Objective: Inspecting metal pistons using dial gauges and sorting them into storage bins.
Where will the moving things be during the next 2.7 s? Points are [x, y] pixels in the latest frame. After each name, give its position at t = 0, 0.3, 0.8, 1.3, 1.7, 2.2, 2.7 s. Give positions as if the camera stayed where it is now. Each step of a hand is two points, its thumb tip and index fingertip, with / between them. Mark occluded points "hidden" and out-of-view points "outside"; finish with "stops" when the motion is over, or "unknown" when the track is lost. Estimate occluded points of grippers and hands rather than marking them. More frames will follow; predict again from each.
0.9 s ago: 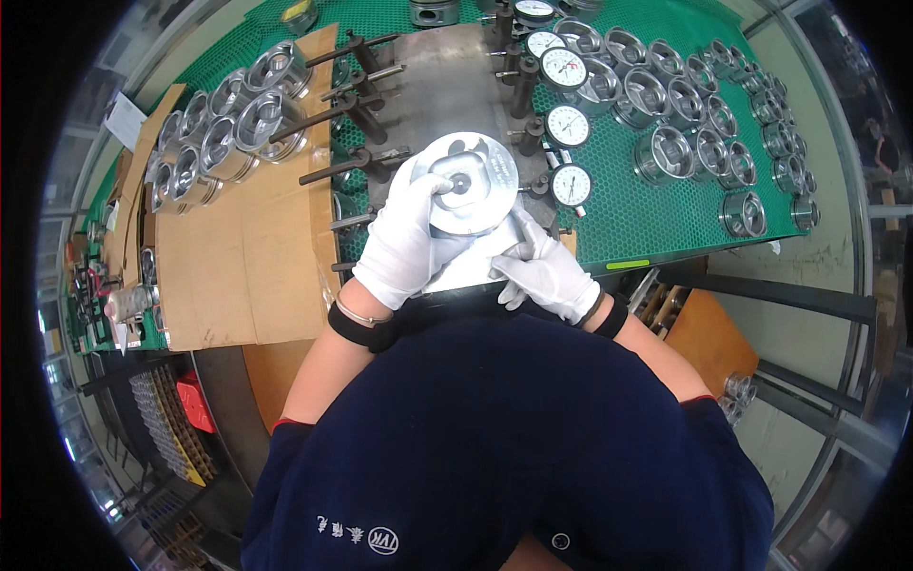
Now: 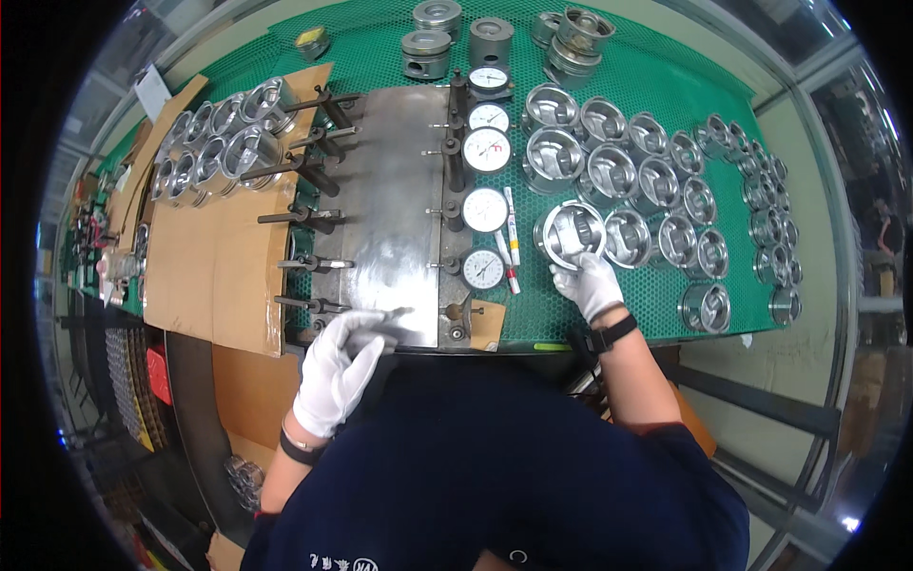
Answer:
shiny metal piston: [572, 234] [566, 214] [566, 214] [566, 214] hidden hidden hidden
left hand: [374, 345]/[379, 320] [351, 394]/[348, 374] [357, 452]/[348, 438] [329, 516]/[324, 508] [319, 544]/[320, 543] [313, 548]/[313, 549] [344, 532]/[347, 532]
right hand: [576, 256]/[563, 249] [583, 235]/[566, 233] [638, 243]/[626, 233] [409, 405]/[409, 392] [248, 422]/[248, 411] [183, 461]/[185, 454] [226, 475]/[232, 468]

